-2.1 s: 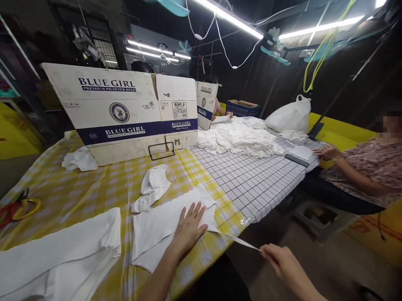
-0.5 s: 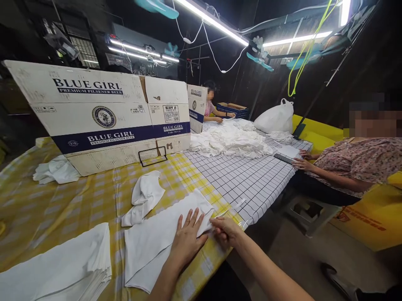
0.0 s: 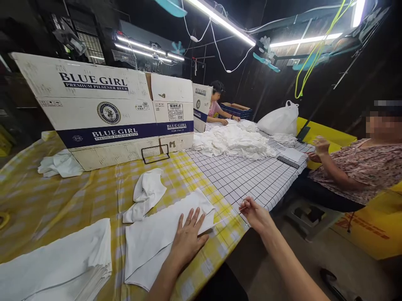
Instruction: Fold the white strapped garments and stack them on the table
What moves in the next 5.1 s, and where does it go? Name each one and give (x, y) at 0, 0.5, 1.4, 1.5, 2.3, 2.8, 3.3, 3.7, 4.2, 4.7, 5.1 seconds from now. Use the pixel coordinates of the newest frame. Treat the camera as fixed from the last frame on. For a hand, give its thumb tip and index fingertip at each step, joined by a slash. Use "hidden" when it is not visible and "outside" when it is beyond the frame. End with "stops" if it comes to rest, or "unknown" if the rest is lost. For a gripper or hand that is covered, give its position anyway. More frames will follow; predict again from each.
white strapped garment: (165, 230) (165, 229) (169, 230) (169, 229) (172, 230) (170, 233) (169, 231) (169, 229) (168, 235) (167, 238) (168, 239)
right hand: (249, 196)/(247, 201) (261, 192)/(258, 195) (221, 229)/(226, 235) (220, 229)/(226, 235) (215, 224)/(215, 228) (210, 215)/(210, 222) (206, 219)/(207, 227) (200, 216)/(199, 224) (199, 214)/(197, 219) (196, 216)/(198, 223) (197, 216)/(200, 222)

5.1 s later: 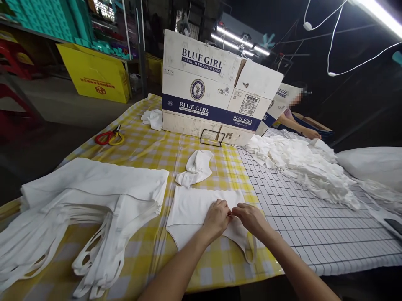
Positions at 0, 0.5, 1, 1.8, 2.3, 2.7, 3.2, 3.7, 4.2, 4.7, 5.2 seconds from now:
white strapped garment: (202, 213) (203, 213) (204, 213) (209, 207) (210, 208) (215, 214) (210, 212) (212, 210) (214, 211) stops
left hand: (233, 217)/(232, 218) (234, 216)/(233, 219) (235, 231)/(234, 218) (249, 215)/(251, 203) (250, 214)/(251, 198) (181, 192)/(178, 185) (171, 194)/(171, 195) (175, 208)/(171, 212) (169, 218)/(168, 221) (183, 193)/(179, 197) (187, 218)/(190, 200)
right hand: (235, 212)/(236, 220) (238, 214)/(239, 221) (247, 223)/(242, 223) (271, 283)/(264, 270) (281, 294)/(270, 284) (256, 202)/(254, 206) (245, 195)/(244, 197) (245, 194)/(245, 196) (247, 197)/(247, 199) (245, 191)/(245, 194) (241, 204)/(239, 192)

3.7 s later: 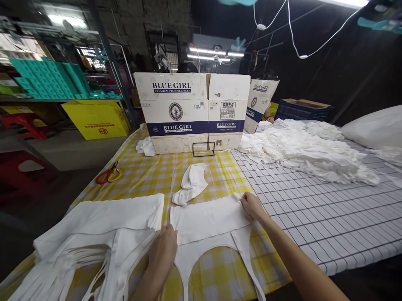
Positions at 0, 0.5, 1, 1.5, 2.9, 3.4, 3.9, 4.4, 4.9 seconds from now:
white strapped garment: (212, 223) (213, 225) (216, 228) (214, 228) (211, 233) (203, 251) (205, 245) (207, 238) (210, 234)
left hand: (174, 230)/(172, 235) (169, 242)/(169, 246) (180, 213)/(177, 218) (187, 239)/(187, 219) unknown
right hand: (244, 199)/(244, 201) (246, 202)/(247, 203) (243, 195)/(244, 199) (241, 211)/(237, 198) outside outside (228, 292)/(211, 268) outside/(200, 295) (211, 256)/(212, 260)

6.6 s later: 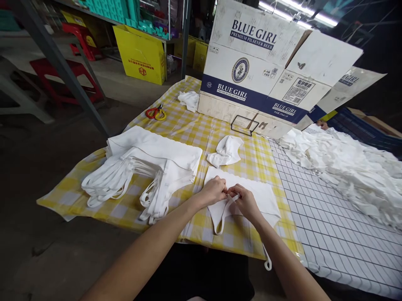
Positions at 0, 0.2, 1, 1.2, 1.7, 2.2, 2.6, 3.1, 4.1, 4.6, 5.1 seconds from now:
white strapped garment: (244, 194) (244, 194) (243, 195) (243, 195) (243, 195) (243, 195) (244, 199) (247, 194) (241, 192) (270, 189) (339, 235)
left hand: (228, 196)/(225, 198) (229, 195)/(225, 197) (229, 196)/(225, 197) (229, 196)/(225, 196) (228, 196)/(227, 197) (227, 197)/(228, 197) (219, 197)/(227, 199) (221, 193)/(230, 190) (213, 168)/(209, 171) (229, 161)/(223, 156) (252, 172)/(237, 167)
right hand: (232, 194)/(228, 196) (234, 195)/(229, 195) (235, 198)/(228, 195) (235, 198)/(227, 194) (231, 198)/(227, 195) (238, 206)/(230, 205) (228, 234)/(225, 233) (224, 260)/(215, 250) (274, 191)/(278, 192) (329, 202)/(312, 195) outside

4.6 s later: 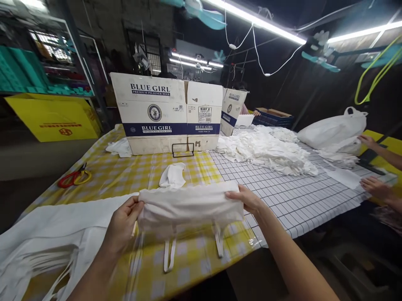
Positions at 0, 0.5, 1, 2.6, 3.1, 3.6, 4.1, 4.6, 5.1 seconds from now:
white strapped garment: (191, 207) (193, 244) (153, 297) hidden (44, 241) (78, 227) (84, 224) (93, 228) (65, 226)
white strapped garment: (173, 176) (173, 176) (173, 176) (173, 176) (173, 176) (173, 176) (173, 176) (173, 176) (162, 187)
left hand: (146, 203)/(146, 198) (126, 217)/(126, 215) (44, 247)/(60, 238) unknown
right hand: (228, 194)/(224, 193) (253, 183)/(250, 184) (252, 189)/(255, 187) (26, 224)/(83, 221) (121, 204)/(130, 207) (133, 199)/(137, 203) (135, 197)/(136, 197) (149, 211)/(143, 201) (161, 193)/(157, 196)

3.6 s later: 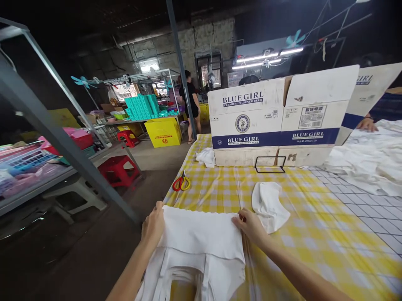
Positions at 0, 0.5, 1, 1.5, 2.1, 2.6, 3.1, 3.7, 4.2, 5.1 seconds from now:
white strapped garment: (269, 206) (269, 206) (269, 206) (271, 213) outside outside outside outside outside outside
left hand: (163, 210)/(164, 210) (171, 210)/(168, 205) (177, 218)/(176, 207) (276, 278)/(262, 234) outside (268, 252)/(267, 254) (272, 258)/(274, 262) outside/(333, 298) outside outside
right hand: (236, 217)/(242, 225) (237, 216)/(238, 215) (267, 247)/(255, 229) (281, 228)/(273, 229) outside (354, 281)/(350, 272) outside outside unknown

